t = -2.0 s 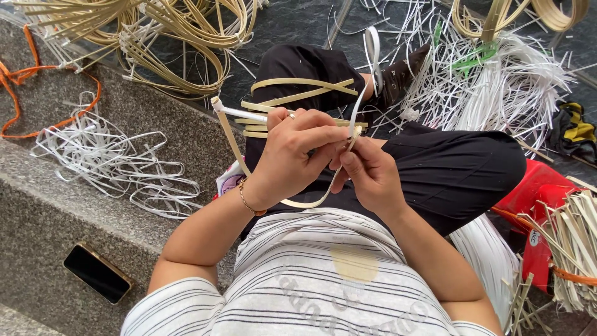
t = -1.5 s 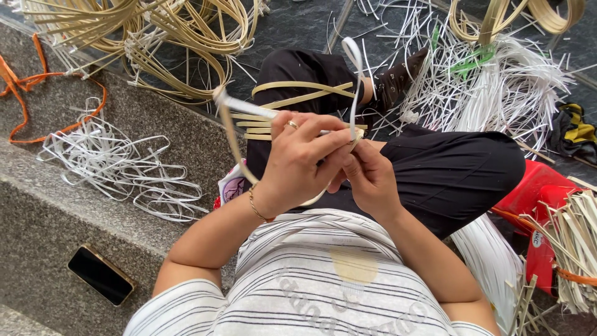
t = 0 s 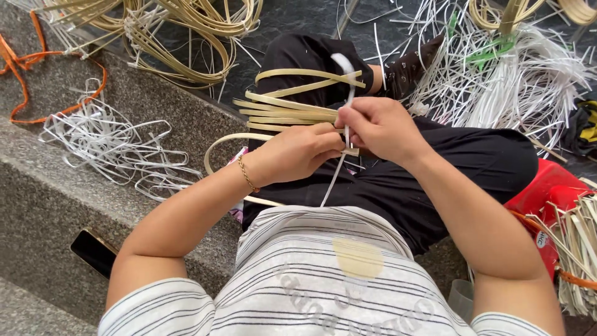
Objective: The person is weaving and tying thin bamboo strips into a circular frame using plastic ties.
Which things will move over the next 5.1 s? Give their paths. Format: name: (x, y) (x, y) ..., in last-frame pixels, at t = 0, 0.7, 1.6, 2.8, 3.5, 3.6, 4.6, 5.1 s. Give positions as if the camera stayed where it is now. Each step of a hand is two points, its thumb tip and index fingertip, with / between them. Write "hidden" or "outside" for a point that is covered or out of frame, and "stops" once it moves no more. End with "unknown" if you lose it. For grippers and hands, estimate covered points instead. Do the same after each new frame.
bamboo loop frame with white-wrapped crossbar: (209, 163) (212, 154) (216, 144) (222, 146) (212, 149) (213, 152) (212, 155) (209, 158)
white plastic tie: (350, 98) (290, 198) (343, 84) (349, 65) (369, 164) (364, 122) (361, 147) (364, 139)
left hand: (337, 155)/(338, 146) (333, 146)/(339, 134) (347, 147)/(349, 140) (362, 159)/(357, 151) (357, 147)/(351, 136) (355, 150)/(350, 144) (351, 145)/(354, 141) (354, 149)/(349, 143)
right hand: (343, 109)/(341, 121) (324, 182)/(325, 164) (355, 117)/(342, 136) (365, 121)/(359, 135) (384, 165)/(373, 145) (379, 158)/(368, 150) (370, 153)/(378, 145) (366, 145)/(366, 129)

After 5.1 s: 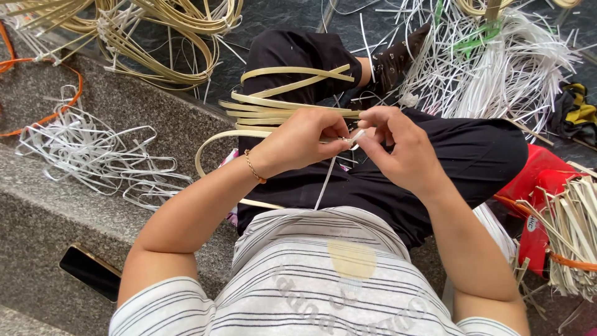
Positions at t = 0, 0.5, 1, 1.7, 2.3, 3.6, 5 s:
bamboo loop frame with white-wrapped crossbar: (199, 161) (199, 166) (206, 149) (198, 161) (418, 108) (457, 128) hidden
white plastic tie: (356, 136) (359, 145) (349, 138) (347, 169) (381, 73) (349, 126) hidden
left hand: (347, 147)/(342, 140) (344, 154)/(343, 144) (336, 146)/(347, 139) (328, 132)/(340, 125) (334, 43)/(340, 35) (337, 132)/(341, 116) (215, 64)/(197, 58)
right hand: (358, 142)/(358, 126) (351, 130)/(358, 131) (345, 147)/(333, 138) (366, 202)/(366, 201) (380, 257)/(394, 253) (365, 205)/(381, 184) (497, 203)/(508, 193)

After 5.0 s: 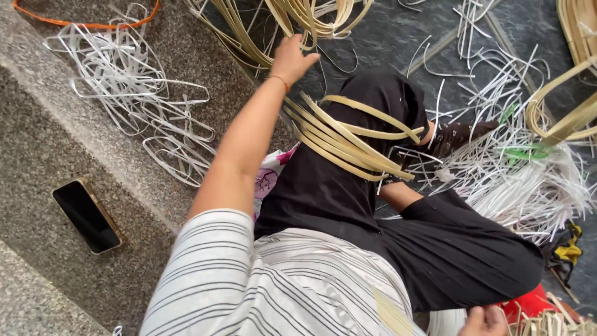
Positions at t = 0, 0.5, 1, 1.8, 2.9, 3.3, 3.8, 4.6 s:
long curved bamboo strip: (368, 109) (368, 109) (368, 109) (227, 122) (213, 121) (216, 124) (240, 142) (279, 122)
short bamboo stick: hidden hidden hidden hidden hidden outside (573, 332) (482, 194)
left hand: (317, 55)/(304, 40) (270, 87)/(266, 88) (313, 102)/(309, 80) (357, 95)/(358, 67) (396, 140)/(408, 134) (395, 143)/(409, 132) (422, 171)/(443, 157) (443, 224)/(433, 199)
right hand: (476, 308)/(488, 305) (493, 280)/(517, 275) (494, 260)/(515, 257) (358, 214)/(348, 192) outside outside outside (503, 195)/(484, 191)

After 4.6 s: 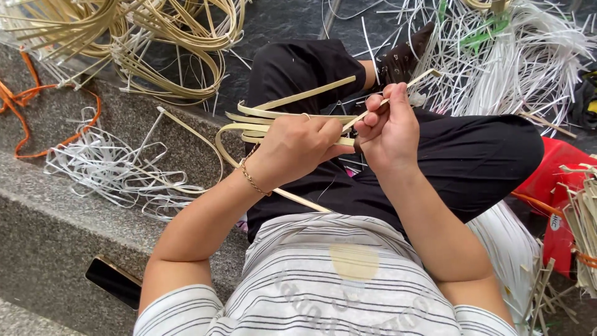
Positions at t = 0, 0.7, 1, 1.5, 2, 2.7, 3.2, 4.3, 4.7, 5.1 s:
long curved bamboo strip: (222, 149) (222, 144) (229, 173) (209, 166) (217, 165) (212, 138) (210, 134) (225, 124) (218, 118) (217, 127)
short bamboo stick: (390, 98) (342, 146) (357, 156) (345, 145) (334, 146) (332, 152) (328, 154) (331, 156) (326, 159) (325, 158)
left hand: (352, 152)/(327, 136) (334, 135)/(338, 108) (310, 127)/(318, 98) (260, 71)/(261, 85) unknown
right hand: (408, 86)/(388, 94) (344, 156)/(329, 147) (352, 153)/(339, 147) (341, 149)/(339, 154) (330, 147)/(330, 156) (327, 149)/(325, 159) (323, 152)/(321, 161) (458, 188)/(457, 188) (488, 202)/(474, 179) (460, 190)/(458, 191)

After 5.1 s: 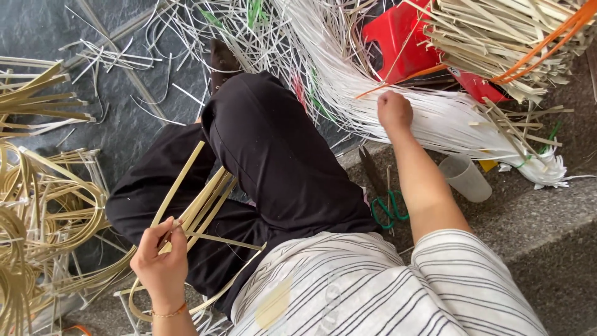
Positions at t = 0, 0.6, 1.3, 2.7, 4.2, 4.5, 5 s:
long curved bamboo strip: (133, 306) (131, 313) (126, 326) (121, 314) (128, 317) (123, 314) (124, 320)
short bamboo stick: (222, 240) (220, 241) (224, 244) (215, 236) (205, 246) stops
white plastic tie: hidden (365, 110) (129, 184) (213, 140) (236, 212) (241, 189) (144, 169)
left hand: (176, 224)/(172, 222) (176, 225)/(172, 223) (183, 222)/(178, 218) (182, 212)/(177, 203) (180, 215)/(177, 210) (179, 211)/(175, 200) (180, 216)/(170, 208)
right hand: (380, 98)/(380, 98) (361, 100)/(363, 100) (172, 204)/(176, 196) (202, 164)/(196, 154) (185, 216)/(175, 227) (188, 217)/(178, 217) (167, 179)/(179, 178)

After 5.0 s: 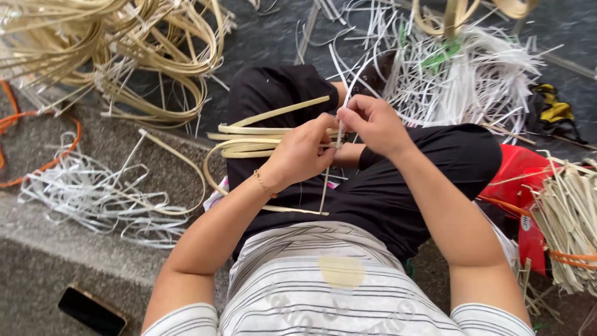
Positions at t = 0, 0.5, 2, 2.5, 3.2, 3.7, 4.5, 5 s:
long curved bamboo strip: (207, 170) (203, 175) (202, 174) (200, 168) (203, 188) (197, 193) (203, 175) (226, 218)
white plastic tie: (347, 98) (343, 96) (371, 140) (323, 141) (337, 152) (327, 146) (315, 151) (351, 169)
left hand: (333, 149)/(334, 137) (326, 148)/(325, 143) (337, 155)/(327, 154) (318, 141)/(321, 136) (332, 166)/(326, 160) (321, 157)/(325, 154) (303, 150)/(308, 144) (308, 149)/(310, 145)
right hand: (340, 117)/(344, 125) (339, 135)/(344, 108) (320, 127)/(331, 136) (329, 144)/(320, 142) (334, 133)/(339, 135) (331, 149)/(333, 145) (296, 158)/(300, 167) (356, 142)/(353, 142)

